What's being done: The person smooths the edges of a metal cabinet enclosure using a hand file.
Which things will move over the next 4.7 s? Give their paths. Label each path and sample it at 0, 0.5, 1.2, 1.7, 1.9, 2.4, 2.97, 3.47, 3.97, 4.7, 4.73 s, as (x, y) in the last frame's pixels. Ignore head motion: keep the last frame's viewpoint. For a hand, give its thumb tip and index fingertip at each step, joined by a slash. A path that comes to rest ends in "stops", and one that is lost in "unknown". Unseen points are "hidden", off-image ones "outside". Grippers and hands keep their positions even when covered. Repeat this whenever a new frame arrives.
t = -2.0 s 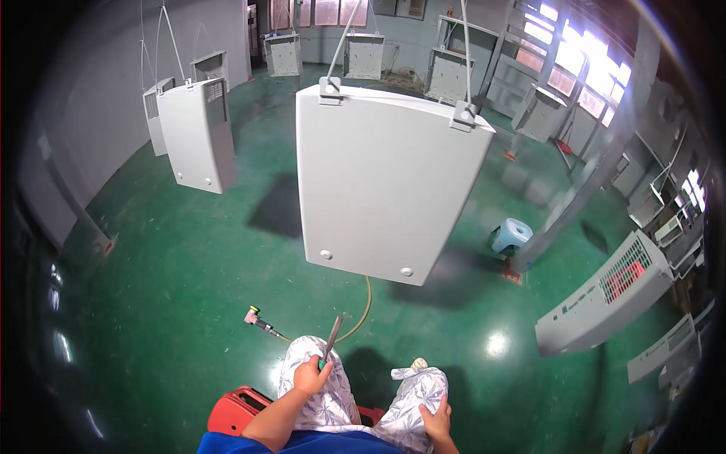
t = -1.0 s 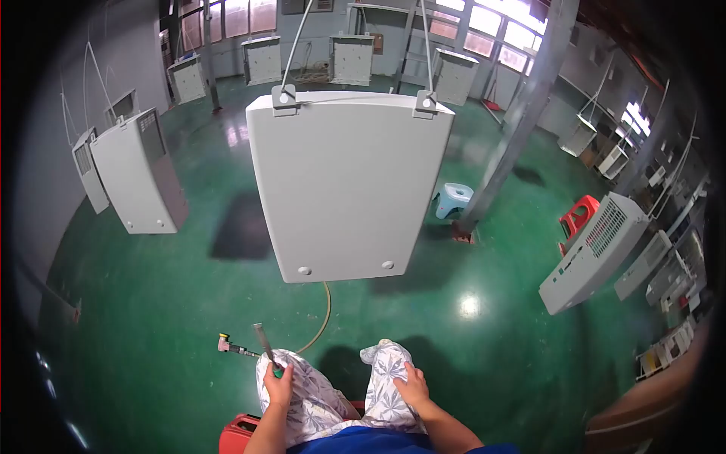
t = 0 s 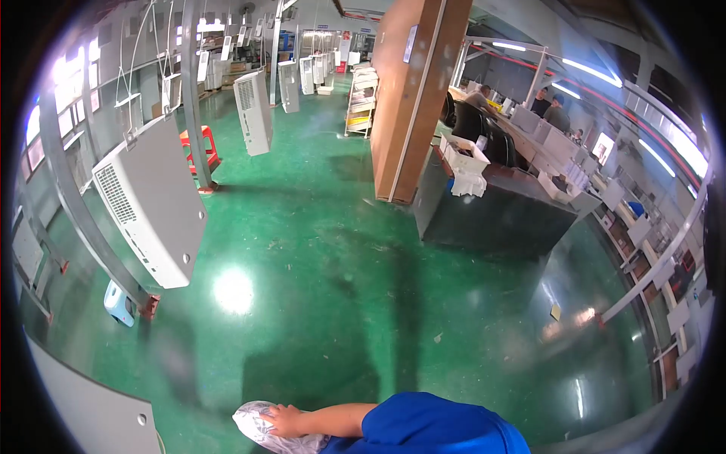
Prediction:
metal hand file with green handle: hidden hidden outside outside outside outside (111, 435) (92, 420) (96, 419) outside outside
grey vented metal cabinet enclosure: (91, 409) (91, 409) (78, 369) (84, 379) (78, 395) (71, 390) (67, 386) (71, 389) (71, 393) (72, 368) (76, 368)
right hand: (272, 432)/(259, 414) (270, 436)/(258, 417) (180, 406)/(183, 428) (179, 401)/(183, 418) (150, 404)/(145, 370) unknown

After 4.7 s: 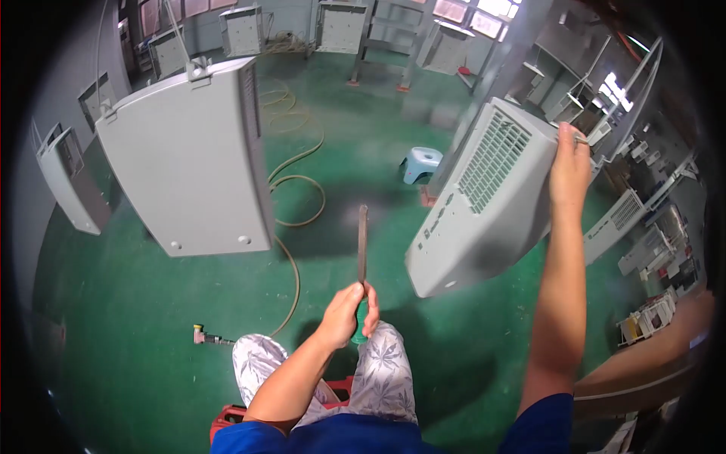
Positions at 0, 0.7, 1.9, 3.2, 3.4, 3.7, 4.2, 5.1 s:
metal hand file with green handle: (362, 272) (309, 331) (215, 338) (183, 337) (181, 334) (183, 333) (182, 327) (184, 326)
grey vented metal cabinet enclosure: (490, 199) (462, 205) stops
grey vented metal cabinet enclosure: (193, 161) (193, 161) (193, 161) (196, 155) (191, 155) (195, 159) (213, 163) (255, 175)
left hand: (360, 280)/(372, 301) (317, 346)/(302, 348) (225, 354)/(224, 357) (195, 346)/(196, 350) (194, 346)/(195, 350) (196, 346)/(196, 349) (193, 342)/(194, 345) (195, 338)/(195, 342)
right hand: (564, 124)/(562, 126) (321, 310)/(322, 303) (443, 391)/(445, 395) (250, 259)/(249, 252) (261, 256)/(254, 252) (282, 264)/(270, 262) (310, 279)/(294, 272) (341, 275)/(326, 267)

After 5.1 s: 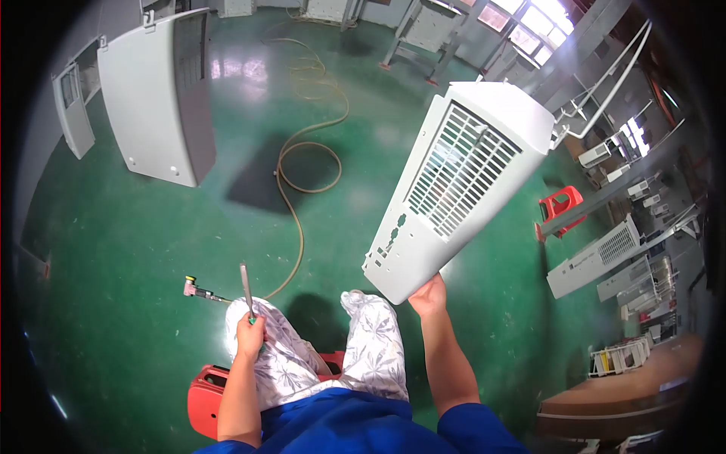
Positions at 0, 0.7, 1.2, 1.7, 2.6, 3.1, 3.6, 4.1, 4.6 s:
metal hand file with green handle: (248, 302) (240, 305) (259, 298) (262, 303) (233, 311) (198, 318) (191, 318) (186, 314) (186, 309)
grey vented metal cabinet enclosure: (456, 184) (498, 202) (499, 223) (512, 247) (503, 281) stops
left hand: (262, 316)/(261, 320) (257, 323)/(256, 323) (269, 320)/(266, 319) (271, 324)/(267, 325) (247, 325)/(245, 321) (210, 321)/(206, 318) (202, 320)/(201, 321) (195, 316)/(195, 317) (195, 312)/(196, 311)
right hand: (432, 264)/(419, 255) (456, 275)/(443, 264) (449, 268)/(437, 258) (455, 281)/(444, 277) (354, 340)/(357, 332) (327, 356)/(343, 336) (320, 356)/(335, 337) (316, 353)/(331, 334) (322, 347)/(330, 330)

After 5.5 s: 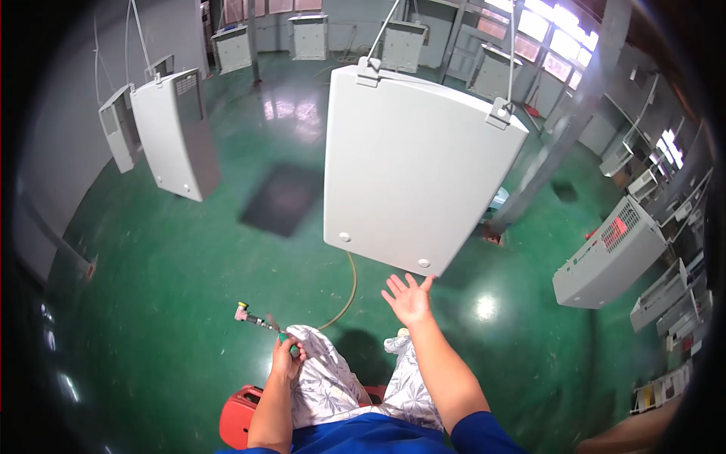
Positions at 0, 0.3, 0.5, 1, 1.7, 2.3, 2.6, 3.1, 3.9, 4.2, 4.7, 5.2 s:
metal hand file with green handle: (280, 334) (284, 334) (283, 335) (285, 333) (292, 319) (388, 252) (401, 242) (429, 222) (455, 201) (478, 221) (504, 218) (527, 215)
grey vented metal cabinet enclosure: (413, 170) (431, 175) (434, 175) (459, 182) (471, 196) (473, 197) (484, 199) (501, 209) (527, 228) (538, 239) (555, 252) (570, 262)
left hand: (293, 338)/(291, 338) (294, 339)/(292, 339) (295, 340)/(293, 340) (296, 340)/(293, 338) (310, 339)/(302, 326) (387, 282)/(380, 271) (399, 275)/(398, 266) (426, 254)/(426, 246) (456, 234)/(458, 230) (472, 260)/(467, 252) (497, 254)/(493, 249) (523, 248)/(516, 243)
right hand: (432, 275)/(405, 276) (443, 268)/(411, 268) (452, 267)/(417, 267) (478, 271)/(448, 273) (452, 289)/(423, 281) (447, 297)/(412, 287) (451, 300)/(415, 288) (461, 304)/(428, 293) (476, 313)/(444, 299) (480, 317)/(450, 304) (484, 322)/(454, 307) (492, 326)/(463, 312)

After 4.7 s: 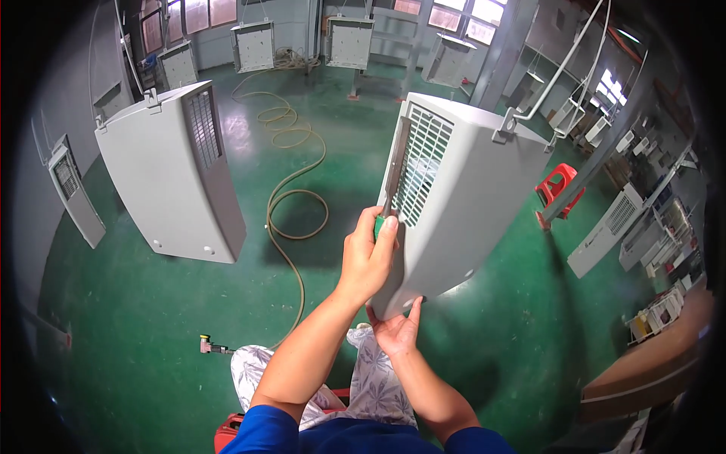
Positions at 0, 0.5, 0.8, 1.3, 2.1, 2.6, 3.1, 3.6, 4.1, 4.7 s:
metal hand file with green handle: (392, 182) (419, 173) (426, 180) (342, 306) (293, 382) (242, 364) (207, 357) (199, 356) (174, 290) (149, 194)
grey vented metal cabinet enclosure: (462, 202) (487, 210) (492, 207) (484, 210) (451, 221) stops
grey vented metal cabinet enclosure: (174, 174) (174, 174) (174, 174) (174, 174) (174, 174) (174, 174) (174, 174) (141, 186) (144, 188) (126, 192)
left hand: (391, 219)/(392, 217) (422, 207)/(418, 206) (427, 213)/(423, 212) (346, 335)/(338, 330) (289, 403)/(284, 396) (244, 390)/(241, 388) (218, 376)/(217, 381) (211, 373)/(211, 380) (179, 317)/(182, 320) (151, 225)/(156, 229)
right hand: (423, 297)/(389, 288) (435, 299)/(402, 292) (443, 298)/(412, 289) (459, 298)/(429, 289) (311, 356)/(308, 358) (308, 323)/(310, 322) (253, 293)/(257, 291) (248, 268)/(244, 264) (256, 268)/(249, 276) (243, 281)/(237, 281)

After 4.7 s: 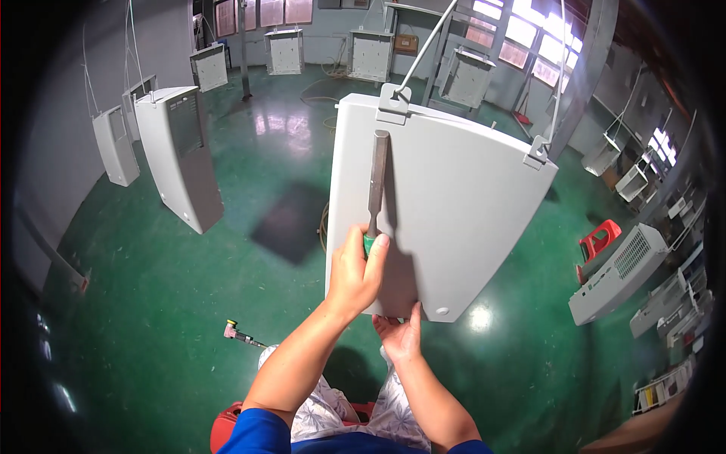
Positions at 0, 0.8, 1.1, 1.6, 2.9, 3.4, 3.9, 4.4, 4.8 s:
metal hand file with green handle: (375, 199) (372, 193) (375, 179) (374, 175) (251, 306) (334, 222) (340, 196) (322, 199) (298, 198)
grey vented metal cabinet enclosure: (431, 207) (429, 206) (433, 204) (430, 199) (438, 217) (430, 209) (431, 213) (422, 218) (415, 220)
left hand: (381, 238)/(375, 242) (376, 228)/(367, 231) (376, 222)/(367, 222) (371, 217)/(362, 218) (252, 324)/(250, 322) (324, 249)/(322, 242) (328, 226)/(324, 220) (314, 221)/(313, 218) (287, 225)/(291, 227)
right hand: (420, 301)/(397, 298) (417, 305)/(392, 300) (416, 304)/(392, 298) (409, 304)/(386, 297) (425, 311)/(413, 303) (404, 313)/(396, 300) (393, 318)/(387, 302) (381, 322)/(378, 306) (377, 323)/(376, 308)

